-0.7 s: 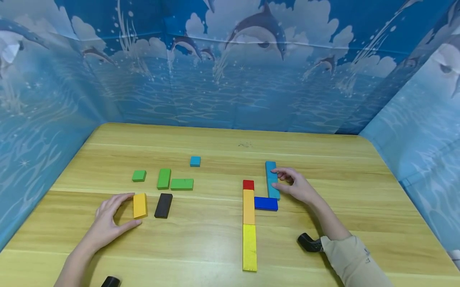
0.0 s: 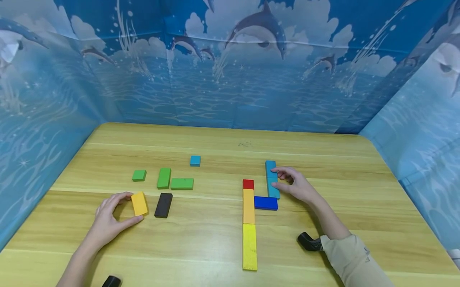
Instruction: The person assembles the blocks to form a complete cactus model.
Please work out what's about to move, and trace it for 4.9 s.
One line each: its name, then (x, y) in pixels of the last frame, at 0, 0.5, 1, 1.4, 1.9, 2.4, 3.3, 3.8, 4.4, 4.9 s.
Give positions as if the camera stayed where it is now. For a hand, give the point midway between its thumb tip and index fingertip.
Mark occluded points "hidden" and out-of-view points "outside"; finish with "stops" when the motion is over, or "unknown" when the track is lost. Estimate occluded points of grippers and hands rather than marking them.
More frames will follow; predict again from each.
short orange-yellow block: (139, 204) (161, 185) (207, 168) (226, 164) (240, 163) (246, 165) (248, 170) stops
left hand: (144, 206) (166, 187) (213, 171) (232, 165) (247, 163) (252, 165) (253, 166) (253, 167) (250, 162) (238, 167)

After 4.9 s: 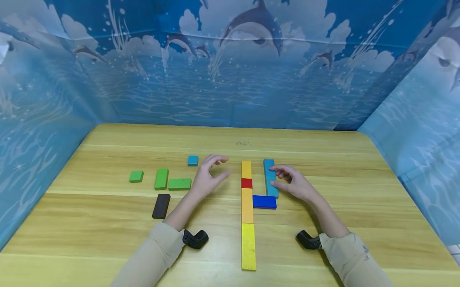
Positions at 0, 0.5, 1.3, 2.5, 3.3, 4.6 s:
black rectangular block: (161, 206) (161, 206) (161, 206) (168, 202) (222, 160) (238, 152)
left hand: (236, 166) (209, 180) (170, 202) (176, 202) (228, 159) (245, 149)

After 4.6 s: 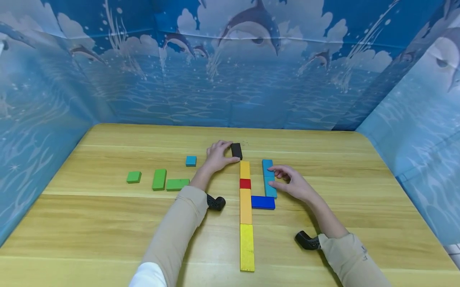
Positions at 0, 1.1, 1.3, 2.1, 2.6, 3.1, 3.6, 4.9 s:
small light blue square block: (191, 161) (191, 161) (191, 161) (191, 161) (191, 161) (191, 161) (191, 161) (205, 154)
left hand: (243, 149) (248, 148) (249, 149) (249, 149) (243, 146) (217, 150) (200, 158) (212, 154)

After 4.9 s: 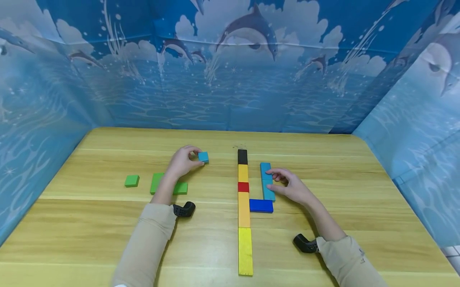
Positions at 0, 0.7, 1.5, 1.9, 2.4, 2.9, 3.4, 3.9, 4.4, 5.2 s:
small light blue square block: (203, 158) (228, 149) (233, 145) (234, 145) (236, 145) (239, 145) stops
left hand: (210, 157) (234, 148) (239, 144) (240, 143) (240, 142) (246, 144) (250, 149) (250, 149) (250, 150) (240, 149)

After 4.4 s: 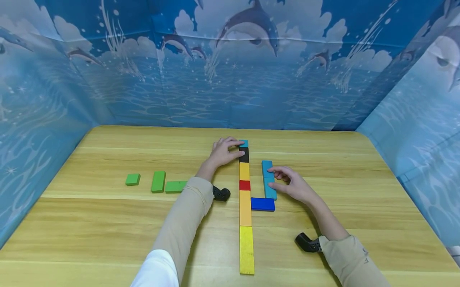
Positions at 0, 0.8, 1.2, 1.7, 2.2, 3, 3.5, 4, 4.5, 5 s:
green rectangular block: (175, 187) (175, 187) (175, 187) (175, 187) (175, 187) (176, 187) (187, 182) (215, 181) (225, 180) (228, 180)
left hand: (252, 148) (241, 147) (223, 162) (194, 179) (182, 187) (181, 188) (191, 184) (218, 181) (228, 180) (232, 180)

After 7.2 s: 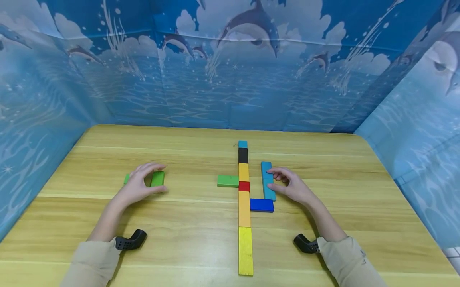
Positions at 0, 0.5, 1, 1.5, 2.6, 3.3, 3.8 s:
green rectangular block: (157, 180) (157, 180) (157, 182) (159, 179) (212, 166) (217, 164) (220, 165)
left hand: (174, 177) (167, 180) (165, 181) (167, 179) (219, 166) (223, 160) (225, 161)

